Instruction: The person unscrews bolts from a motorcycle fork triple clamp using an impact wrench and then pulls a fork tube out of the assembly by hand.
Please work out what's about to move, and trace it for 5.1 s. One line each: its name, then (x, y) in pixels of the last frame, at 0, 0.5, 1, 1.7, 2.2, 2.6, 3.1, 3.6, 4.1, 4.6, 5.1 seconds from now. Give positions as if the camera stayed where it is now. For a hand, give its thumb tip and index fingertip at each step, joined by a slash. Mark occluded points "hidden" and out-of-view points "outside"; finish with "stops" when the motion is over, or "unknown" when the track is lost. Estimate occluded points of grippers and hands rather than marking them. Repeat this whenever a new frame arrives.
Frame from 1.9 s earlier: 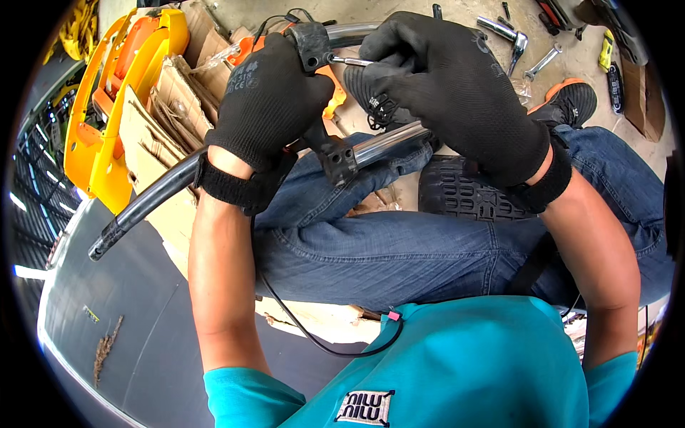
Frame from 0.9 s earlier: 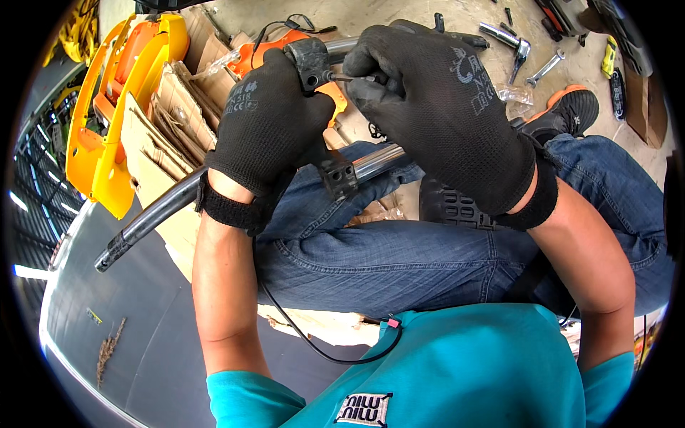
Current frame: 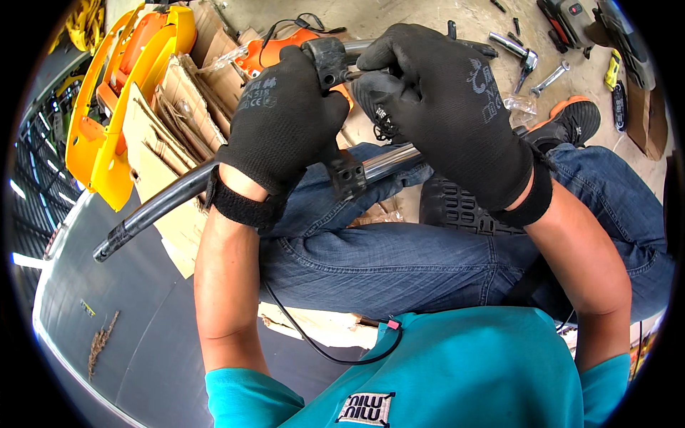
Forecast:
motorcycle fork assembly with triple clamp and black stem: (323, 128) (348, 132) (342, 137) (421, 125) (393, 118) (425, 129) (422, 130) (411, 141) (409, 134) stops
silver hex bit: (360, 74) (396, 77) (413, 84) hidden hidden hidden (499, 91) (501, 99) (498, 94) (500, 100) (492, 86)
left hand: (334, 93)/(311, 78) (361, 99)/(336, 84) (358, 100)/(332, 67) (505, 224)/(539, 182) (406, 153)/(402, 132) (441, 167)/(397, 72) (444, 155)/(397, 60) (444, 160)/(402, 55) (442, 153)/(400, 52) (438, 152)/(399, 54) (429, 151)/(400, 60)
right hand: (373, 80)/(379, 66) (403, 88)/(409, 69) (381, 97)/(404, 77) (458, 77)/(459, 70) (459, 74)/(464, 73) (504, 95)/(476, 90) (508, 110)/(506, 103) (526, 123)/(499, 109) (518, 119)/(503, 106) (525, 110)/(506, 120) (513, 112)/(502, 96)

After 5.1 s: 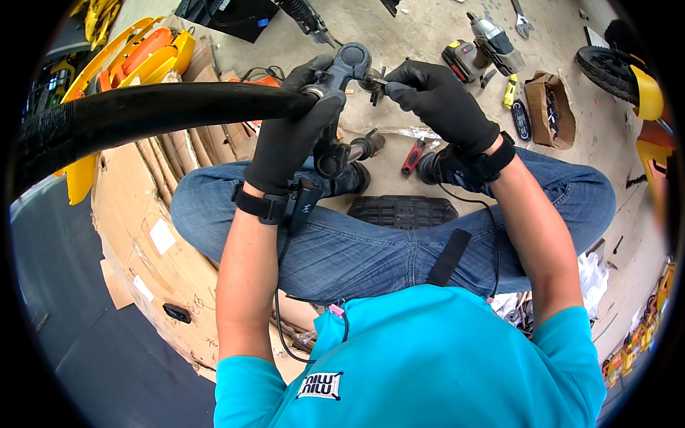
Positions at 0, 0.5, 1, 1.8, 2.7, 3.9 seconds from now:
black socket adapter: hidden hidden hidden hidden (456, 83) (425, 99)
left hand: (340, 101)/(329, 66) (336, 101)/(325, 64) (337, 100)/(323, 63) (331, 99)/(319, 62) (318, 106)/(312, 70) (328, 100)/(317, 62)
right hand: (394, 91)/(390, 90) (392, 90)/(386, 92) (389, 99)/(379, 89) (464, 76)/(478, 74) (465, 89)/(467, 96) (436, 116)/(430, 101)

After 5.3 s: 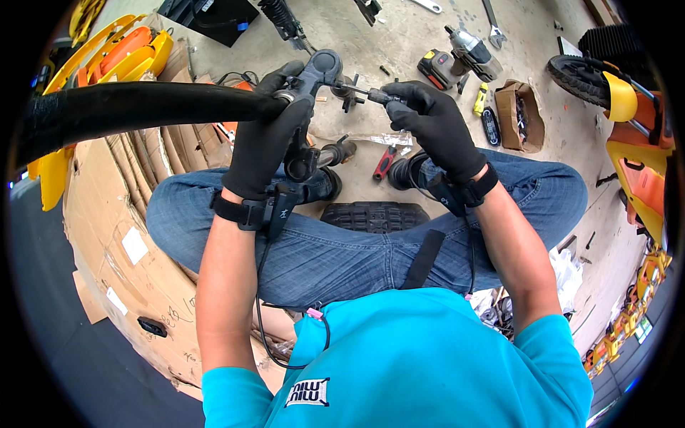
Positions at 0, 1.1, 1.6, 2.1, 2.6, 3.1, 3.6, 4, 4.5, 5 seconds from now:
silver hex bit: (360, 91) (362, 76) (323, 43) (321, 34) (318, 42) (323, 44) (329, 43) (326, 45) (331, 39) hidden
black socket adapter: (381, 97) (380, 84) (348, 47) (349, 35) (346, 45) (342, 47) (354, 45) (347, 47) (367, 41) (353, 33)
left hand: (306, 104)/(298, 67) (252, 94)/(270, 63) (299, 48)/(312, 40) (295, 31)/(305, 32) (297, 39)/(306, 44) (311, 43)/(309, 58) (308, 40)/(305, 52) (313, 43)/(307, 58) (305, 41)/(305, 50) (324, 36)/(334, 30)
right hand: (393, 110)/(385, 94) (378, 91)/(371, 87) (336, 59)/(338, 44) (337, 55)/(341, 28) (333, 66)/(347, 43) (331, 69)/(338, 44) (341, 69)/(352, 46) (337, 70)/(347, 45) (365, 55)/(365, 38) (338, 54)/(352, 22)

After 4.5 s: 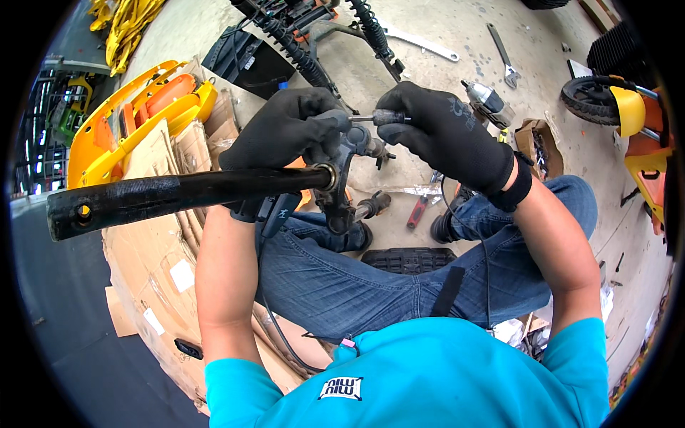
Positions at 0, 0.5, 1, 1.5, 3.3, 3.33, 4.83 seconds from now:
motorcycle fork assembly with triple clamp and black stem: (336, 177) (343, 175) (329, 176) (317, 177) stops
silver hex bit: (362, 118) hidden hidden hidden hidden hidden (333, 121)
black socket adapter: (390, 118) (379, 111) (330, 103) (317, 107) (343, 134) (342, 135) (363, 124)
grey cordless impact wrench: (485, 106) (485, 106) (485, 106) (474, 94) (410, 177) (409, 178) (393, 178)
left hand: (341, 121)/(342, 126) (356, 117)/(363, 107) (313, 103)/(322, 105) (301, 109)/(311, 99) (315, 123)/(334, 123) (316, 124)/(334, 123) (320, 119)/(332, 117)
right hand: (389, 131)/(388, 115) (368, 132)/(377, 102) (467, 139)/(476, 136) (469, 101)/(475, 95) (421, 208)/(410, 168) (422, 209)/(409, 168) (418, 189)/(405, 162)

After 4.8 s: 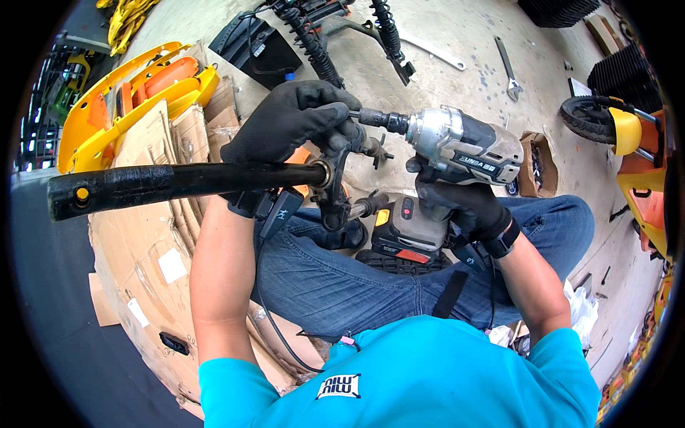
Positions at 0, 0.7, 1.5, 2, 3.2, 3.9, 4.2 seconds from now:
silver hex bit: (354, 113) (355, 114) (370, 139) (359, 148) stops
black socket adapter: (382, 120) (385, 121) (396, 145) (381, 152) stops
grey cordless impact wrench: (449, 169) (452, 170) (446, 190) (436, 194) (430, 209) stops
left hand: (343, 110)/(354, 109) (340, 105)/(345, 112) (304, 150)/(310, 105) (309, 166)/(314, 114) (304, 143)/(314, 111) stops
right hand: (432, 189)/(419, 161) (432, 190)/(424, 159) (433, 197)/(417, 182) (424, 202)/(409, 190) (422, 199)/(399, 199) (417, 205)/(399, 202) (417, 206)/(400, 204)

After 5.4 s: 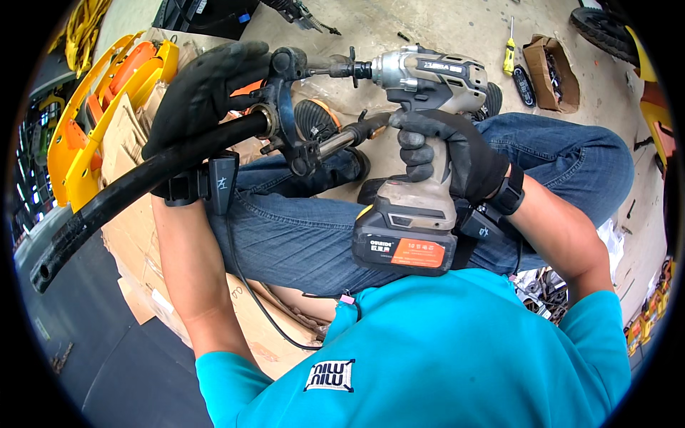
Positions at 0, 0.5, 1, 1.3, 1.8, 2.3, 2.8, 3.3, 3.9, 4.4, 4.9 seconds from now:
motorcycle fork assembly with triple clamp and black stem: (281, 118) (284, 111) (284, 111) (288, 110) (292, 106) (293, 106) (294, 106) (295, 105) (292, 104) stops
silver hex bit: (320, 71) (325, 66) (324, 65) (327, 64) (330, 59) (332, 59) (335, 59) (351, 60) (363, 41) (343, 37) (341, 38)
black socket adapter: (349, 71) (354, 65) (353, 63) (355, 62) (359, 55) (362, 56) (366, 57) (383, 57) (404, 41) (388, 35) (385, 37)
grey cordless impact wrench: (427, 126) (437, 116) (440, 110) (440, 105) (445, 92) (448, 91) (451, 94) (465, 93) (486, 88) (471, 85) (465, 85)
dark clamp bolt: (306, 72) (313, 68) (313, 67) (316, 65) (317, 62) (319, 62) (321, 60) (328, 61) (329, 46) (297, 42) (294, 42)
left hand: (242, 110)/(245, 46) (241, 90)/(250, 39) (239, 95)/(248, 39) (239, 99)/(249, 43) (238, 97)/(248, 45) (239, 86)/(253, 43) (225, 80)/(251, 43) (247, 95)/(254, 46) (260, 53)/(276, 35) (271, 61)/(294, 37) (269, 60)/(292, 38)
right hand: (413, 112)/(397, 126) (420, 108)/(400, 119) (420, 111)/(409, 124) (420, 112)/(404, 121) (425, 108)/(405, 99) (431, 106)/(414, 101) (434, 105)/(419, 97) (449, 111)/(429, 92) (476, 111)/(448, 83) (468, 112)/(434, 84) (468, 109)/(432, 84)

